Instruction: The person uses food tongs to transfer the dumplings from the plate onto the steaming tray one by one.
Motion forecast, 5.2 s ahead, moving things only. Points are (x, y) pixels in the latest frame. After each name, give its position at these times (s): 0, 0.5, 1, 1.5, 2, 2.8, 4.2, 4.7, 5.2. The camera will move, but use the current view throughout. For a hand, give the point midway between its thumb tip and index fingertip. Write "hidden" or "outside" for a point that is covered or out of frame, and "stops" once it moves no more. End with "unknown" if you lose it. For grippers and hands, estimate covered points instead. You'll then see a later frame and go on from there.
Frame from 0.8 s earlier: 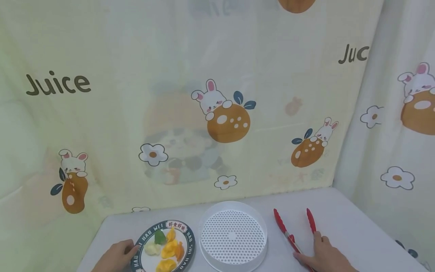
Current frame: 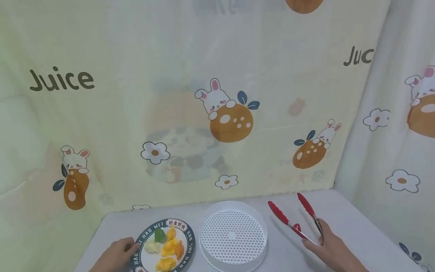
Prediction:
red-tipped metal tongs: (304, 227) (296, 223) (289, 223) (283, 225) (274, 228) (260, 231) (242, 238) (233, 240) (223, 242)
right hand: (313, 228) (306, 226) (299, 226) (293, 233) (283, 231) (271, 233) (254, 241) (245, 241) (236, 243)

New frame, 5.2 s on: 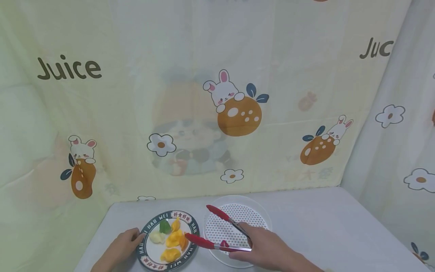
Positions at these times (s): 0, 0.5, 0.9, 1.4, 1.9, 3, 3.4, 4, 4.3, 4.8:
red-tipped metal tongs: (228, 236) (216, 244) (210, 248) (208, 246) (207, 247) (208, 239) (213, 238) (225, 231) (233, 229) (239, 232)
orange dumpling: (184, 242) (184, 242) (184, 242) (184, 242) (183, 238) (180, 227) (187, 225) (199, 215) (208, 213) (218, 219)
right hand: (240, 237) (229, 245) (223, 250) (222, 251) (222, 254) (222, 244) (226, 243) (237, 237) (245, 235) (253, 239)

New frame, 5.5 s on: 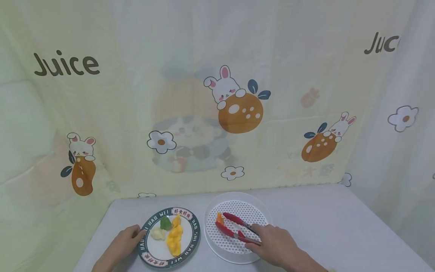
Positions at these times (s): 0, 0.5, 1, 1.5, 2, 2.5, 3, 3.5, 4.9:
red-tipped metal tongs: (241, 230) (240, 227) (237, 218) (237, 216) (235, 215) (226, 219) (214, 230) (199, 243) (199, 246)
yellow dumpling: (175, 248) (175, 248) (175, 248) (175, 248) (175, 248) (175, 248) (175, 248) (175, 248) (179, 236)
right hand: (254, 237) (254, 231) (252, 224) (253, 220) (250, 220) (241, 223) (228, 233) (214, 246) (213, 253)

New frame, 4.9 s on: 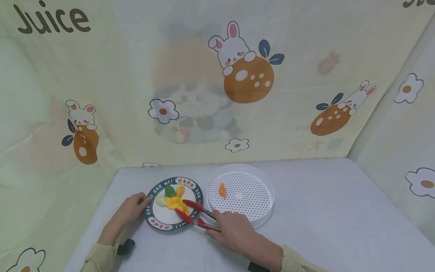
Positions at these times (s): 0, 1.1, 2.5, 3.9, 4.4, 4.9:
red-tipped metal tongs: (203, 218) (215, 209) (253, 198) (259, 197) (255, 192) (247, 193)
yellow dumpling: (184, 209) (192, 198) (230, 183) (239, 192) stops
right hand: (217, 224) (228, 216) (264, 205) (271, 203) (268, 198) (262, 199)

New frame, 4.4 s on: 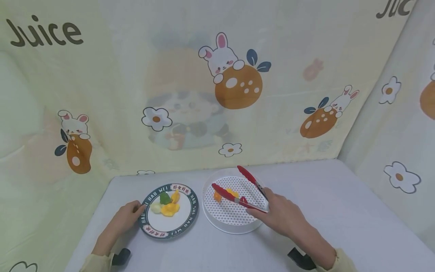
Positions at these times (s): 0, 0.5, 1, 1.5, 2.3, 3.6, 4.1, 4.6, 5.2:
red-tipped metal tongs: (248, 195) (241, 196) (231, 201) (219, 206) (202, 217) (191, 221) (193, 220) (194, 218) (204, 218)
right hand: (262, 200) (255, 202) (245, 205) (234, 210) (215, 218) (206, 227) (207, 226) (207, 225) (216, 224)

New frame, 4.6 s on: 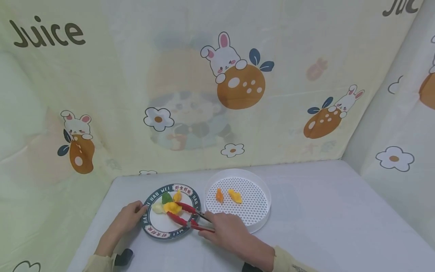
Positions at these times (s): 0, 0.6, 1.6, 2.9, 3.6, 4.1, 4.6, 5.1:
red-tipped metal tongs: (196, 219) (205, 219) (238, 214) (251, 212) (239, 205) (230, 205) (220, 204) (207, 206)
yellow dumpling: (173, 208) (180, 206) (213, 200) (227, 205) stops
right hand: (209, 226) (218, 225) (250, 219) (263, 216) (252, 209) (242, 208) (234, 208) (221, 207)

